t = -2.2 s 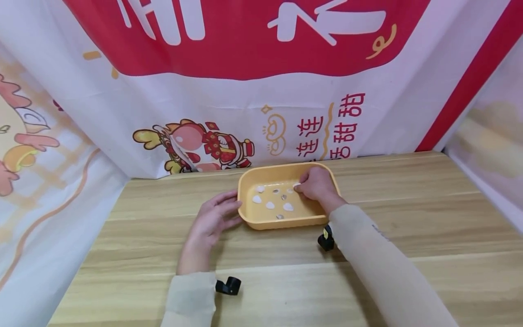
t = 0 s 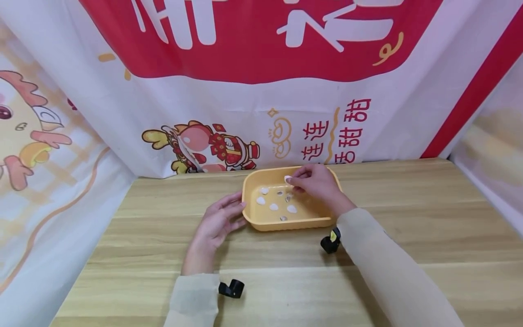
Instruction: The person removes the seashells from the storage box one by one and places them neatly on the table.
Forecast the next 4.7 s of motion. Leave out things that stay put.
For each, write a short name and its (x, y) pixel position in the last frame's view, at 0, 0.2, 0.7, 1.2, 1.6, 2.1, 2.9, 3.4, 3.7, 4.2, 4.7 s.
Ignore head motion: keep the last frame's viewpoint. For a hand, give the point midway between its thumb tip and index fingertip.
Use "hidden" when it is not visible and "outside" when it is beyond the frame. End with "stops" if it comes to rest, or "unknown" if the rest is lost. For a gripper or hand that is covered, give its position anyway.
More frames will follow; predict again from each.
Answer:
white seashell: (288, 179) (288, 174) (295, 177) (290, 216) (290, 236) (291, 244) (288, 245) (284, 244) stops
right hand: (286, 179) (286, 174) (293, 177) (289, 217) (289, 235) (288, 241) (285, 243) stops

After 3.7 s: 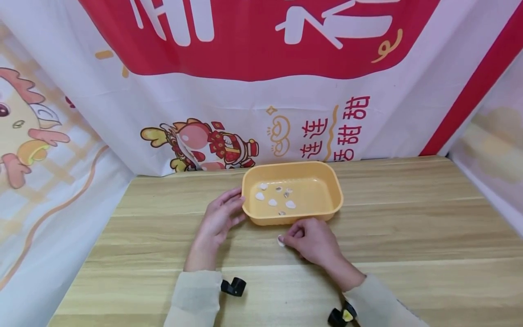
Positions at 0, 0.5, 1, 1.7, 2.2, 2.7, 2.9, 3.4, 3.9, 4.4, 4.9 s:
right hand: (280, 238) (280, 239) (281, 239) (281, 238) (289, 234) (300, 211) (299, 200) (287, 197) (286, 202) stops

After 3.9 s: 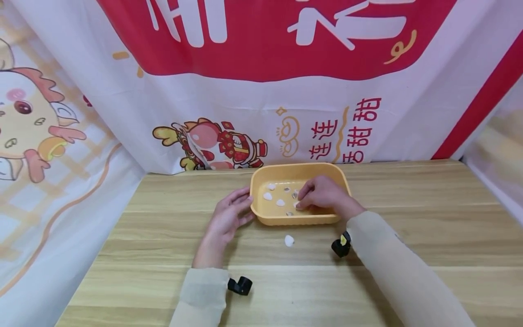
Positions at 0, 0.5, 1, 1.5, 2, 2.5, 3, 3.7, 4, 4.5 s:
white seashell: (297, 205) (296, 205) (296, 205) (296, 206) (295, 205) (296, 203) (293, 199) (293, 193) (296, 185) (303, 188)
right hand: (294, 202) (293, 203) (293, 203) (294, 204) (293, 203) (292, 203) (290, 199) (289, 192) (292, 184) (300, 187)

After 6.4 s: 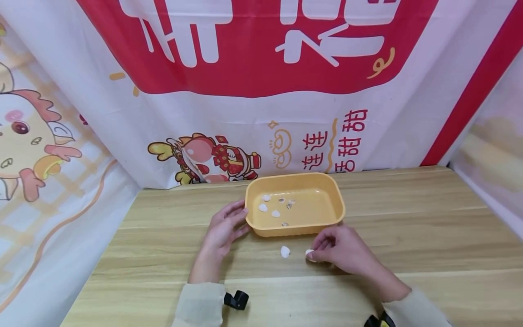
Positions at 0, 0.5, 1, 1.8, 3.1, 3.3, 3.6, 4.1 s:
right hand: (306, 252) (309, 251) (309, 249) (309, 249) (312, 249) (313, 248) (318, 245) (329, 234)

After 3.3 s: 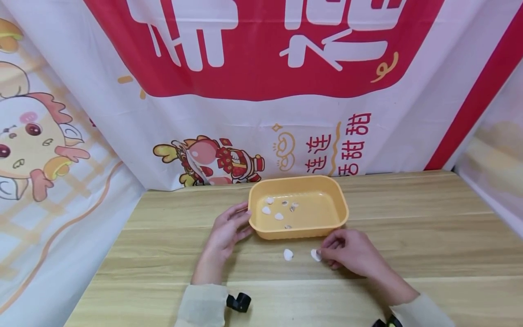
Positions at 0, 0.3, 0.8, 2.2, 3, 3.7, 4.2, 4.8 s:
right hand: (316, 250) (321, 247) (332, 237) (293, 201) (293, 204) stops

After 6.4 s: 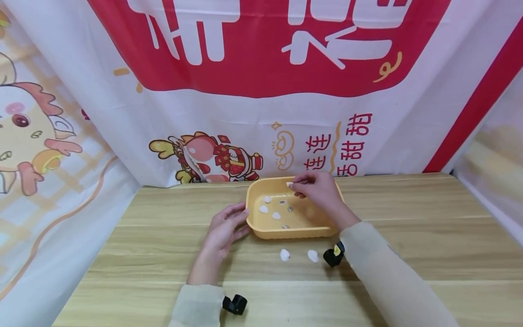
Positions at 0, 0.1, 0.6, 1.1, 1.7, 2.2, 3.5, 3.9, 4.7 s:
small cream seashell: (290, 184) (290, 185) (295, 192) (306, 211) (329, 234) (337, 247) (338, 255) stops
right hand: (288, 184) (287, 183) (294, 190) (305, 209) (326, 232) (334, 246) (336, 255) (336, 254) (336, 242)

